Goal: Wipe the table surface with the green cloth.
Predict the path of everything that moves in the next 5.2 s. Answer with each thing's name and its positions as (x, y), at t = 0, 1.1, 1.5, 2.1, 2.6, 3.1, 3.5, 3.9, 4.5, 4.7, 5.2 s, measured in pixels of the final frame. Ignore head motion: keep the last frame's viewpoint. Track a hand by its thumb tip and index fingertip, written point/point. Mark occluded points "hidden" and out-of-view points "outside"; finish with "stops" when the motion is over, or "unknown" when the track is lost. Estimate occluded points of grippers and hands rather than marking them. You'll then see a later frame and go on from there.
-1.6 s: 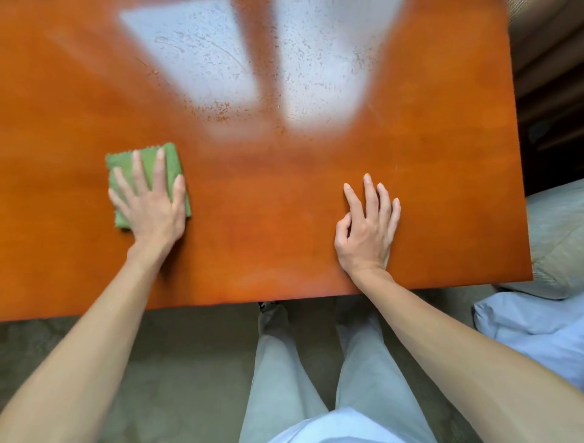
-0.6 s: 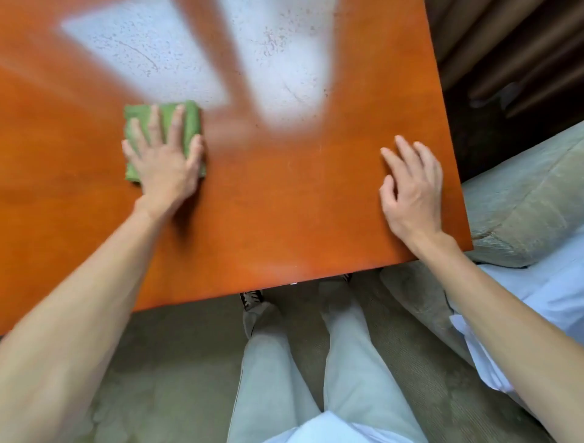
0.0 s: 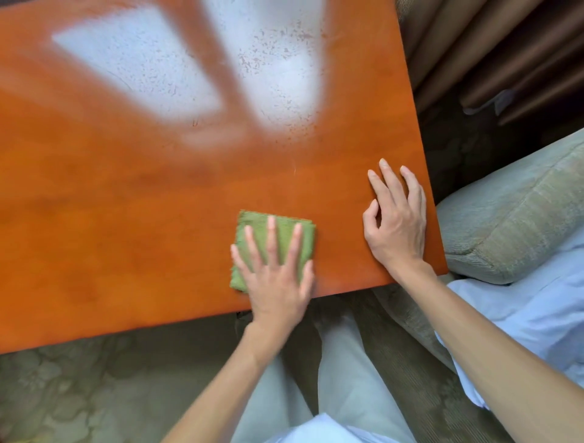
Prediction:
green cloth: (273, 255) (318, 246) (333, 193) (286, 280) (361, 161) (376, 107) (395, 273) (329, 151) (193, 181) (261, 185) outside
left hand: (306, 260)/(295, 225) (355, 257)/(343, 222) (365, 211)/(362, 175) (318, 284)/(306, 251) (394, 179)/(389, 146) (408, 129)/(406, 96) (418, 297)/(431, 267) (356, 158)/(356, 132) (225, 176)/(211, 155) (293, 195)/(287, 164) outside
right hand: (376, 202)/(376, 170) (379, 202)/(376, 169) (394, 199)/(387, 171) (391, 201)/(379, 178) (427, 192)/(415, 169) (436, 190)/(431, 168) (438, 190)/(432, 175) (439, 181)/(422, 175) (374, 49)/(393, 24) (369, 46)/(388, 23) (383, 48)/(392, 25)

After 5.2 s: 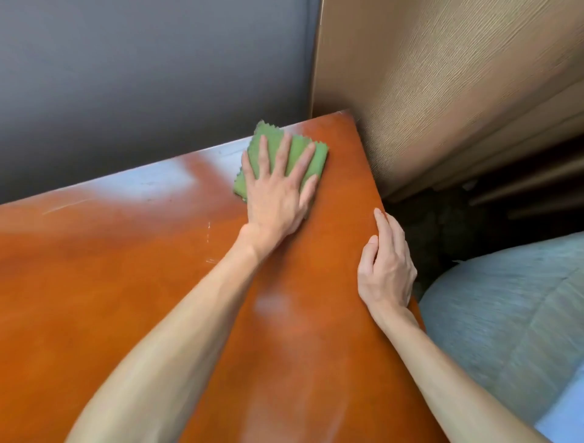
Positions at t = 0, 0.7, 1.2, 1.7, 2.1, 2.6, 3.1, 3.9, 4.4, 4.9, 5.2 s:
green cloth: (280, 169) (341, 285) (333, 257) (358, 231) (273, 369) (190, 176) (260, 258) (202, 220) (253, 199) (260, 348) (227, 414)
left hand: (313, 177)/(308, 149) (373, 308)/(378, 271) (361, 278)/(366, 244) (385, 259)/(389, 226) (303, 393)/(309, 351) (221, 175)/(214, 145) (293, 276)/(295, 241) (238, 227)/(231, 194) (288, 213)/(282, 179) (296, 355)/(288, 317) (262, 424)/(255, 381)
right hand: (374, 237)/(379, 211) (412, 235)/(404, 213) (410, 238)/(393, 222) (418, 235)/(413, 217) (302, 273)/(297, 241) (300, 269)/(296, 238) (311, 267)/(310, 235) (312, 268)/(307, 239) (314, 269)/(309, 237) (310, 269)/(304, 240) (303, 273)/(299, 241)

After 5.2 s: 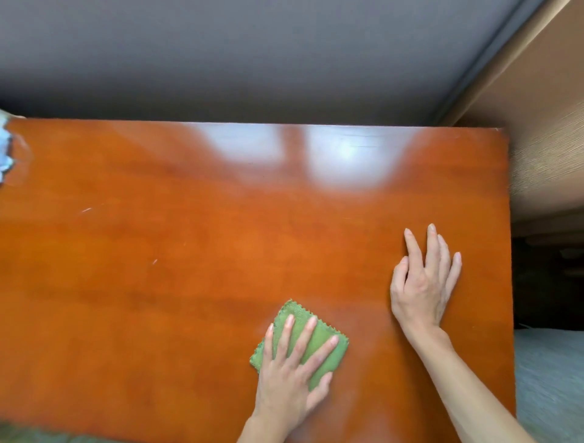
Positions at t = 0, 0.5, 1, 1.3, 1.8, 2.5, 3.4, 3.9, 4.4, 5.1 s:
green cloth: (299, 350) (266, 155) (290, 225) (266, 349) (231, 151) (195, 328) (221, 202) (166, 310) (191, 140) (127, 317)
left hand: (325, 372)/(331, 334) (289, 170)/(295, 144) (310, 250)/(323, 221) (277, 383)/(298, 352) (257, 163)/(259, 137) (208, 356)/(224, 325) (238, 226)/(250, 199) (181, 335)/(196, 304) (212, 150)/(216, 124) (146, 337)/(155, 302)
right hand: (409, 260)/(413, 232) (336, 252)/(347, 225) (342, 255)/(348, 225) (342, 254)/(348, 225) (341, 253)/(349, 224) (260, 250)/(272, 223) (250, 252)/(260, 223) (252, 251)/(260, 223) (250, 251)/(261, 222) (205, 249)/(219, 220)

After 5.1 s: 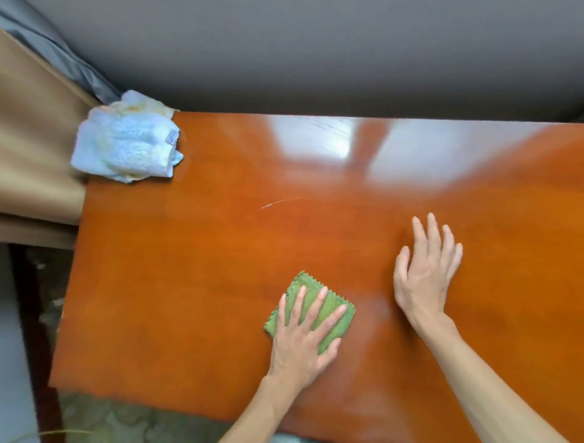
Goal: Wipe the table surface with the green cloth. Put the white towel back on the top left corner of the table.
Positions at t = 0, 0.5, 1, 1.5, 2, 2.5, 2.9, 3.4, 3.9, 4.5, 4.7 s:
green cloth: (309, 316) (254, 196) (304, 164) (291, 333) (258, 136) (259, 270) (192, 265) (220, 129) (219, 250) (93, 211) (140, 212)
left hand: (333, 337)/(338, 302) (280, 205)/(279, 178) (326, 184)/(332, 157) (302, 361)/(321, 328) (283, 144)/(283, 118) (278, 292)/(288, 260) (215, 282)/(220, 250) (243, 136)/(241, 111) (241, 264)/(242, 233) (116, 200)/(105, 183) (164, 210)/(151, 188)
right hand: (410, 250)/(420, 221) (336, 244)/(341, 217) (346, 245)/(348, 217) (349, 247)/(345, 220) (348, 248)/(346, 219) (341, 244)/(345, 220) (262, 230)/(270, 205) (264, 228)/(269, 203) (266, 228)/(271, 205) (251, 217)/(261, 197) (240, 205)/(245, 183)

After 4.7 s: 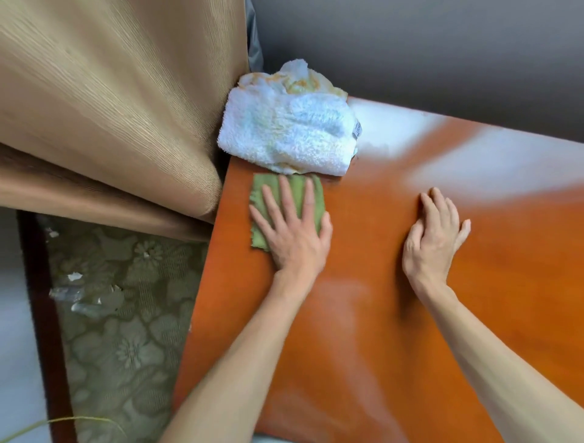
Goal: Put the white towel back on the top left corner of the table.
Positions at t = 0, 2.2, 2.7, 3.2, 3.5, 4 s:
green cloth: (287, 212) (442, 267) (287, 138) (377, 292) (306, 307) (270, 273)
stained white towel: (289, 121) hidden hidden (357, 94) (301, 111) (300, 120)
left hand: (323, 215)/(304, 184) (453, 296)/(470, 263) (320, 145)/(310, 115) (389, 326)/(404, 289) (327, 337)/(338, 292) (300, 293)/(304, 253)

